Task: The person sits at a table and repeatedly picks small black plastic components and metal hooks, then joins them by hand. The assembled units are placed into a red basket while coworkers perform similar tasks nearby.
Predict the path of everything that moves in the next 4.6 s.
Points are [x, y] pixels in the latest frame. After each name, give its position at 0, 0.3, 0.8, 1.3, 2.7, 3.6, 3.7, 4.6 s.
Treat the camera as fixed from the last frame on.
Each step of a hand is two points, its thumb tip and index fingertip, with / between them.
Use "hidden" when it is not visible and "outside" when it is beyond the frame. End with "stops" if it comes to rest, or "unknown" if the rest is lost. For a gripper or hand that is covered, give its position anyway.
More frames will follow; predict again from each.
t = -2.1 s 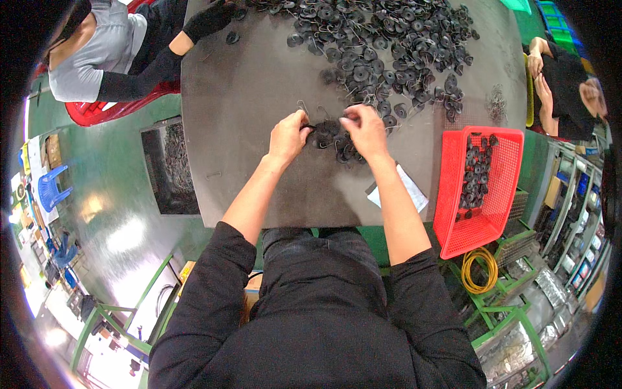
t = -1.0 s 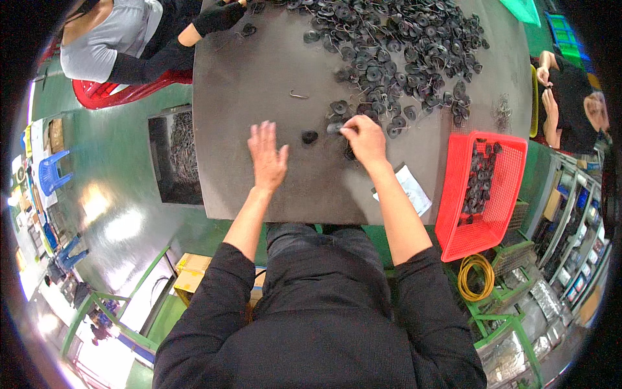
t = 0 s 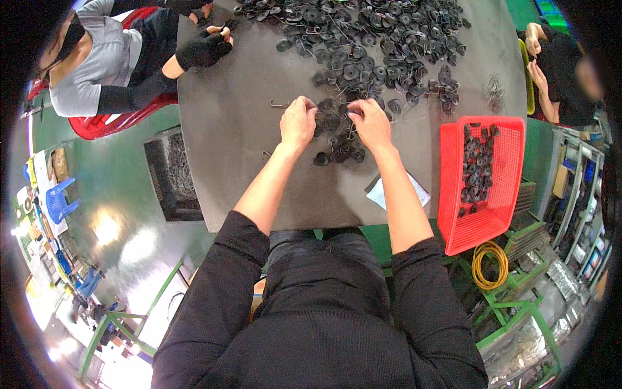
left hand: [314, 110]/[309, 107] [306, 111]/[301, 102] [319, 114]/[307, 107] [334, 126]/[324, 110] [351, 102]/[348, 113] [355, 127]/[353, 123] [342, 122]/[340, 115] [368, 121]/[367, 126]
right hand: [350, 115]/[351, 108] [341, 113]/[342, 106] [364, 106]/[374, 102] [376, 129]/[379, 132] [392, 115]/[401, 117] [380, 133]/[384, 128] [377, 134]/[379, 130] [378, 135]/[379, 133]

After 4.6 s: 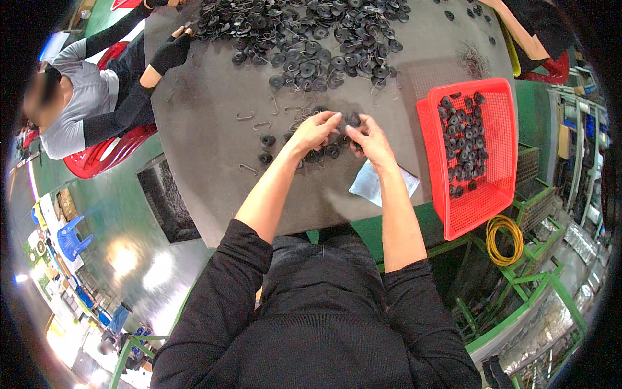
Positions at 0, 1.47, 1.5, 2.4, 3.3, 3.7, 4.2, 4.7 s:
handful of black plastic discs: [267, 142] [266, 156] [267, 156] [289, 137] [256, 157] [258, 157] [459, 152] hidden
handful of black plastic discs: [352, 122] [381, 146] [381, 145] [363, 130] [301, 142] [340, 132] [466, 156] hidden
left hand: [337, 114]/[339, 119] [272, 157]/[258, 151] [273, 157]/[259, 152] [294, 142]/[282, 131] [252, 140]/[258, 138] [252, 142]/[260, 139] [467, 142]/[463, 142] [305, 117]/[298, 108]
right hand: [349, 126]/[351, 124] [367, 142]/[371, 135] [367, 143]/[371, 135] [358, 125]/[356, 123] [298, 147]/[299, 135] [327, 128]/[331, 129] [469, 146]/[466, 147] [385, 120]/[386, 113]

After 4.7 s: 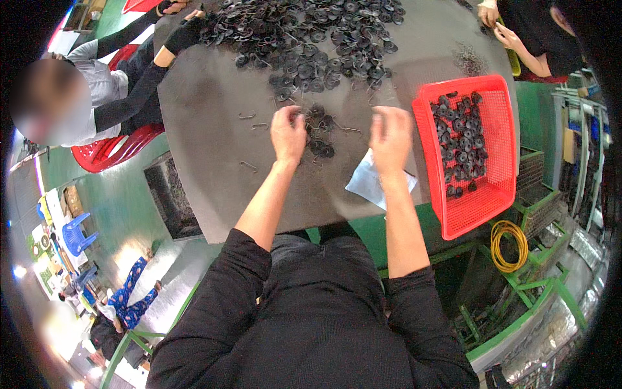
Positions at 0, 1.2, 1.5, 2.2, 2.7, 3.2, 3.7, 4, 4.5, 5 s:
clear plastic bag: hidden [148, 151] [148, 151] [148, 151] [148, 151] [148, 151] [139, 186] [116, 191] [77, 204] [32, 183]
handful of black plastic discs: hidden [324, 115] [320, 119] [283, 142] [296, 136] [346, 120] [364, 134] hidden hidden hidden
left hand: [303, 117]/[297, 109] [293, 141]/[297, 139] [291, 146]/[293, 148] [267, 138]/[280, 141] [277, 158]/[275, 169] [211, 172]/[211, 175] [162, 176]/[157, 176] [122, 191]/[115, 190] [75, 204]/[67, 200] [78, 186]/[69, 187]
right hand: [378, 118]/[379, 111] [328, 120]/[329, 109] [319, 134]/[321, 132] [278, 153]/[276, 136] [296, 144]/[293, 131] [336, 100]/[337, 103] [354, 115]/[356, 115] [345, 107]/[347, 108] [364, 138]/[367, 140] [357, 155]/[360, 152]

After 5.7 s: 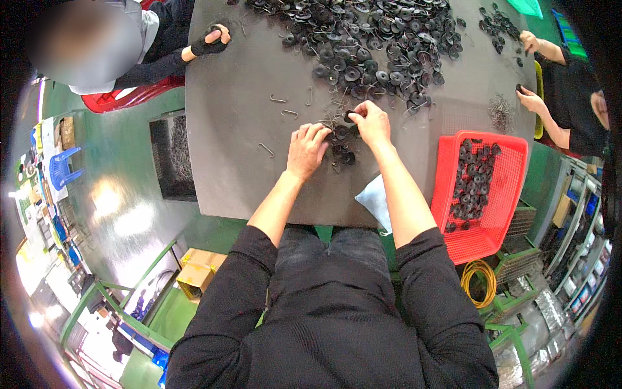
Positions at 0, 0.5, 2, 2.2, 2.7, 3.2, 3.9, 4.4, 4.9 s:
handful of black plastic discs: [327, 136] [307, 126] [309, 157] [312, 156] [295, 158] [333, 142] [322, 147] hidden hidden
handful of black plastic discs: [351, 117] [361, 128] [373, 152] [379, 167] [366, 167] [347, 154] [385, 167] [479, 207] hidden
left hand: [326, 145]/[327, 128] [308, 125]/[308, 121] [311, 156]/[308, 156] [312, 154]/[311, 157] [305, 140]/[309, 153] [333, 146]/[326, 140] [325, 146]/[327, 141] [448, 170]/[452, 154] [372, 147]/[386, 130]
right hand: [351, 115]/[358, 112] [363, 126]/[371, 123] [377, 152]/[378, 149] [381, 159]/[379, 154] [358, 155]/[360, 155] [348, 159]/[351, 148] [391, 169]/[391, 169] [470, 205]/[483, 202] [386, 202]/[390, 202]

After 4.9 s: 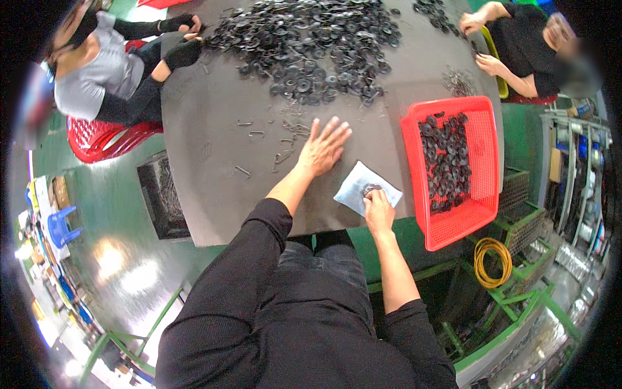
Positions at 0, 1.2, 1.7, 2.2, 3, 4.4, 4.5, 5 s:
red plastic basket: [452, 168] [451, 166] outside outside outside [454, 174] [454, 174] [461, 160]
pile of metal hooks: [294, 131] [223, 169] [223, 169] [223, 169] [223, 169] [223, 169] [223, 169] [227, 163]
left hand: [339, 149]/[347, 130] [419, 165]/[411, 142] [341, 10]/[347, 8] outside outside [309, 136]/[297, 113] [293, 115]/[276, 94] [220, 156]/[216, 146]
right hand: [365, 199]/[370, 198] [446, 225]/[451, 220] [500, 80]/[515, 57] unknown

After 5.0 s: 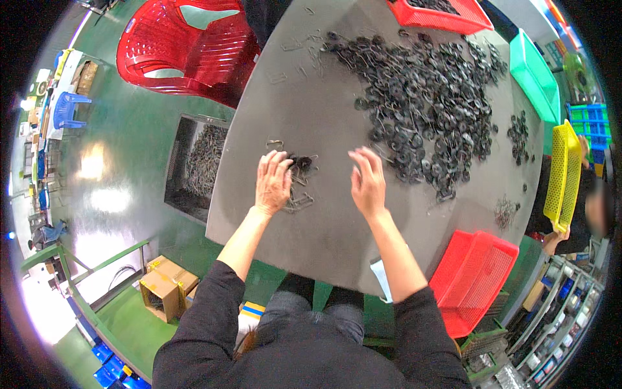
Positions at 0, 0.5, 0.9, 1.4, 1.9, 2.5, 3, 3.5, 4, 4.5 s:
pile of metal hooks: [296, 187] [279, 174] stops
black plastic disc: [304, 163] [304, 163] [304, 163] [304, 163] [301, 163] [312, 184] [314, 183] [309, 189] [316, 202] [323, 199]
black plastic disc: [294, 161] [294, 161] [294, 161] [294, 161] [294, 161] [328, 178] [341, 190] [321, 204] hidden hidden
left hand: [287, 172]/[289, 159] [258, 141]/[251, 123] [260, 142]/[252, 124] [253, 139]/[244, 124] [256, 137]/[254, 123] [274, 181]/[271, 168] [311, 184]/[309, 177] [302, 186]/[305, 183] [309, 197]/[312, 191] [290, 195]/[288, 184]
right hand: [358, 170]/[354, 154] [336, 48]/[341, 37] [305, 30]/[306, 16] [301, 94]/[298, 76] [302, 162]/[302, 150] [336, 182]/[337, 178] [351, 190]/[345, 181] [318, 194]/[314, 190] [329, 182]/[331, 174] [329, 201]/[338, 193]

